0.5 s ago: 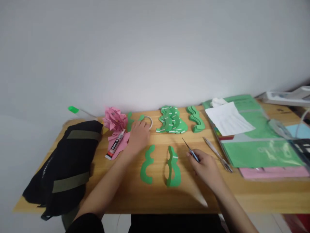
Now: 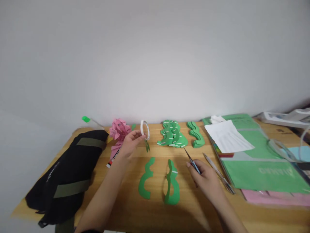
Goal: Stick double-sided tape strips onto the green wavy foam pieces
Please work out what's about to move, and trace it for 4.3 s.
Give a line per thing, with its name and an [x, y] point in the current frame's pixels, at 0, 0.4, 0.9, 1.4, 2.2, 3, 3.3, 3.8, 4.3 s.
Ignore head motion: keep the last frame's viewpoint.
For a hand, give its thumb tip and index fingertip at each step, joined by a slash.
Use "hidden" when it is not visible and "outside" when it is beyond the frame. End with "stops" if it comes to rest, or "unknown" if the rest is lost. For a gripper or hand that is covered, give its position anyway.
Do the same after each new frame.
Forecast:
blue-handled thread snips: [193, 163] [191, 151] [203, 160] [178, 171] [184, 149] [179, 132] [177, 134] [176, 134] [189, 129]
white double-sided tape roll: [145, 130] [158, 150] [190, 167] [166, 174] [166, 155] [159, 137] [160, 140] stops
plain green wavy foam piece: [147, 144] [139, 146] stops
left hand: [146, 134]/[145, 136] [160, 164]/[159, 161] [163, 177]/[158, 160] [171, 184]/[171, 166] [170, 165]/[169, 151] [162, 135]/[162, 133] [166, 137]/[165, 136] [166, 138]/[165, 137] [167, 143]/[166, 131]
right hand: [186, 163]/[192, 175] [181, 153]/[180, 159] [188, 166]/[201, 173] [168, 183]/[168, 182] [173, 156]/[178, 160] [180, 128]/[182, 144] [177, 131]/[181, 147] [176, 132]/[181, 146] [189, 126]/[192, 140]

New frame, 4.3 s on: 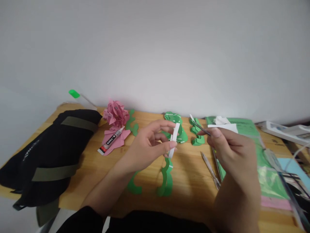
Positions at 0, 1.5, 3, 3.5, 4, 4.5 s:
blue-handled thread snips: [205, 131] [189, 140] [201, 135] [209, 126] [220, 133] [226, 137]
white double-sided tape roll: [171, 142] [172, 146] [149, 124] [150, 123] [148, 123] [148, 123]
small white tape piece: hidden hidden [142, 95] [160, 109] [197, 128] [200, 135]
left hand: [179, 144]/[177, 129] [179, 146]/[180, 133] [150, 122]/[138, 94] [160, 121]/[158, 110] [192, 142]/[194, 128] [196, 142]/[202, 132]
right hand: [208, 129]/[204, 143] [192, 138]/[196, 155] [207, 133]/[199, 142] [216, 124]/[205, 137] [198, 138]/[195, 139] [200, 142]/[204, 152]

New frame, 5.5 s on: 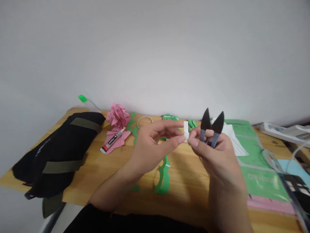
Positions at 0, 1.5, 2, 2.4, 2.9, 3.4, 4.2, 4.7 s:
blue-handled thread snips: [211, 131] [212, 128] [217, 131] [210, 132] [203, 129] [207, 129] [209, 128] [211, 127]
small white tape piece: [186, 131] [188, 142] [189, 152] [184, 139] [184, 139] [183, 139] [183, 140] [179, 136]
left hand: [186, 137]/[186, 127] [185, 144]/[184, 127] [191, 153]/[189, 127] [187, 141]/[188, 131] [186, 138]/[188, 134] [185, 138]/[188, 131] [185, 140]/[190, 130] [181, 136]/[186, 128]
right hand: [186, 137]/[191, 143] [188, 134]/[191, 138] [194, 133]/[196, 129] [193, 134]/[193, 130] [190, 132]/[188, 125] [188, 130]/[190, 127] [189, 130]/[190, 128] [191, 128]/[191, 125]

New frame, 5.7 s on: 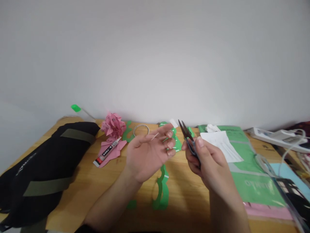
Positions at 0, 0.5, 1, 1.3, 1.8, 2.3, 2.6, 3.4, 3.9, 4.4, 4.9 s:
blue-handled thread snips: [189, 138] [186, 139] [187, 140] [187, 140] [184, 140] [184, 139] [184, 140] [188, 140] [189, 140] [186, 152] [186, 158]
small white tape piece: [155, 137] [159, 139] [160, 139] [160, 139] [160, 140] [163, 149] [163, 150] [153, 153] [143, 142] [153, 155] [161, 162]
narrow white tape strip: hidden hidden hidden hidden hidden [177, 128] [177, 128] [181, 129] [182, 128] [174, 144] [174, 150]
left hand: [154, 136]/[171, 127] [157, 138]/[176, 130] [157, 139]/[175, 131] [158, 138]/[176, 132] [157, 139]/[173, 135] [160, 148]/[174, 135] [162, 150]/[175, 134] [151, 150]/[174, 133] [140, 140]/[160, 124] [154, 158]/[169, 131] [162, 162]/[178, 137]
right hand: [195, 137]/[186, 153] [193, 138]/[185, 155] [191, 138]/[183, 154] [190, 138]/[184, 155] [188, 143]/[182, 157] [187, 147]/[180, 152] [186, 147]/[180, 151] [189, 148]/[185, 149] [191, 147]/[188, 149] [184, 157]/[188, 158] [184, 161]/[188, 164]

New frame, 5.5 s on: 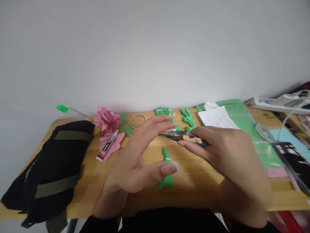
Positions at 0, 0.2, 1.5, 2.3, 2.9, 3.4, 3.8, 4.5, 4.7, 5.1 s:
blue-handled thread snips: [183, 135] [184, 134] [186, 157] [178, 171] [178, 174] [181, 173] [189, 173] [191, 175] [190, 172] [186, 172]
green wavy foam piece with tape strips: [166, 162] [166, 162] [166, 162] [163, 179] [163, 169] [165, 168] [166, 171] stops
small white tape piece: [176, 168] [173, 167] [142, 178] [157, 215] [154, 215] [153, 213] [152, 206] [155, 203] [153, 201] [156, 208]
narrow white tape strip: hidden hidden [170, 173] [168, 181] [168, 176] [168, 175] [167, 182] hidden hidden hidden
narrow white tape strip: hidden hidden [154, 156] [149, 173] [150, 168] [150, 167] [164, 175] [174, 180] [172, 179] [171, 176]
left hand: [174, 165]/[181, 128] [171, 163]/[181, 129] [139, 178]/[154, 158] [154, 215]/[152, 178] [152, 219]/[153, 176] [152, 215]/[152, 175] [151, 206]/[156, 174] [153, 206]/[162, 172] [152, 203]/[161, 172] [152, 208]/[161, 172]
right hand: [180, 141]/[195, 143] [181, 139]/[195, 140] [174, 165]/[178, 167] [172, 177]/[173, 184] [172, 176]/[174, 183] [173, 175]/[178, 177] [179, 174]/[184, 183] [177, 178]/[181, 182] [177, 176]/[180, 181] [173, 177]/[176, 180]

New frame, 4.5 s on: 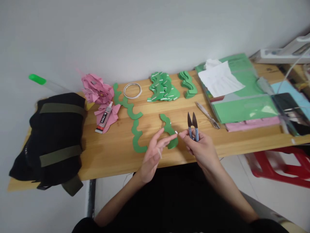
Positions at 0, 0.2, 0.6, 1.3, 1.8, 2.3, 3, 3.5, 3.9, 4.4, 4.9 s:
blue-handled thread snips: [193, 127] [191, 126] [188, 126] [172, 107] [168, 108] [178, 99] [183, 103] [173, 107] [173, 108] [174, 107] [191, 112]
green wavy foam piece with tape strips: [169, 130] [169, 130] [169, 130] [167, 123] [167, 122] [168, 124] [169, 128] [167, 128] [167, 129] stops
small white tape piece: [159, 153] [158, 152] [161, 157] [181, 159] [182, 159] [182, 158] [170, 149] [167, 143] [169, 140] [170, 141] [167, 116]
narrow white tape strip: [176, 133] [175, 132] [174, 132] [167, 115] [164, 115] [173, 111] [170, 110] [163, 112] [163, 112] [164, 113] hidden
left hand: [158, 154]/[164, 130] [157, 152]/[163, 129] [158, 156]/[163, 130] [181, 163]/[177, 128] [181, 162]/[176, 131] [182, 162]/[177, 132] [171, 150]/[170, 126] [166, 144]/[165, 126] [168, 141]/[165, 123] [171, 140]/[165, 122] [168, 114]/[165, 117]
right hand: [179, 132]/[183, 137] [179, 130]/[182, 136] [175, 132]/[178, 137] [169, 115]/[175, 118] [166, 114]/[169, 117] [171, 108]/[178, 110] [171, 109]/[176, 114] [163, 112]/[167, 116] [164, 114]/[166, 116] [166, 114]/[171, 115] [179, 115]/[178, 125]

